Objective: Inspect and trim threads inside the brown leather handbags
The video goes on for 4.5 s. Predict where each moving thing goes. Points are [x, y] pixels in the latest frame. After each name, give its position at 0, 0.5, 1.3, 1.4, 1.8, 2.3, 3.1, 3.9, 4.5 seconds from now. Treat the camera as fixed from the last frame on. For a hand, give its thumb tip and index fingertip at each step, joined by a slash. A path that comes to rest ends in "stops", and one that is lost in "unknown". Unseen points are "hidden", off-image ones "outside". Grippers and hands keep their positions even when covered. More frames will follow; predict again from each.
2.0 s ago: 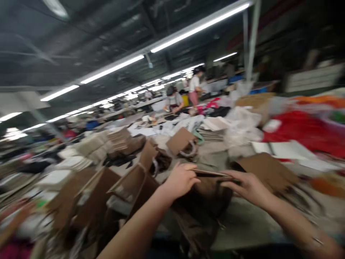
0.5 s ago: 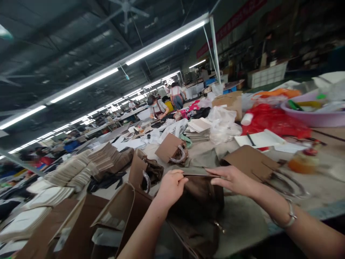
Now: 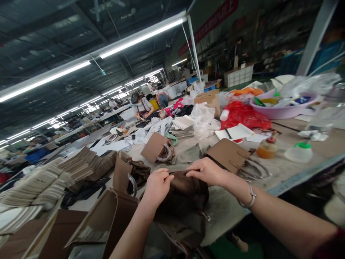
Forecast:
brown leather handbag: [181, 209] [181, 206] [186, 196] [187, 200] [183, 201] [182, 202] [183, 199] [181, 200] [181, 201]
left hand: [171, 176]/[172, 181] [173, 177]/[172, 183] [179, 183]/[176, 178] [177, 179]/[176, 179] [172, 173]/[173, 178] stops
right hand: [188, 174]/[186, 174] [188, 174]/[186, 171] [191, 172]/[188, 168] [190, 173]/[188, 170] [187, 172]/[185, 169] [187, 171]/[184, 168] [189, 170]/[186, 167] [188, 166]/[188, 168] [178, 171]/[186, 172]

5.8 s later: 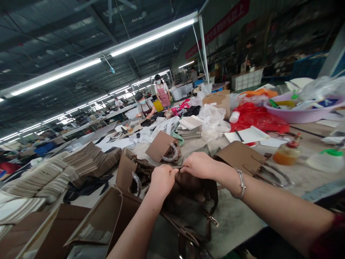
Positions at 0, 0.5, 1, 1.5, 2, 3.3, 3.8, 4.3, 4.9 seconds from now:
brown leather handbag: [189, 209] [190, 209] [194, 207] [193, 207] [192, 211] [197, 216] [186, 223] [192, 220] [193, 219]
left hand: [176, 170]/[173, 177] [172, 175]/[172, 177] [173, 170]/[171, 175] [172, 170]/[169, 176] [168, 185]/[167, 169] [171, 174]/[169, 177] [166, 186]/[166, 181] [170, 179]/[170, 175] [169, 177]/[170, 177]
right hand: [183, 170]/[187, 170] [188, 170]/[193, 170] [189, 170]/[196, 172] [180, 175]/[186, 171] [184, 172]/[188, 170] [179, 173]/[185, 174] [181, 172]/[186, 175] [179, 180]/[181, 172] [175, 174]/[178, 175]

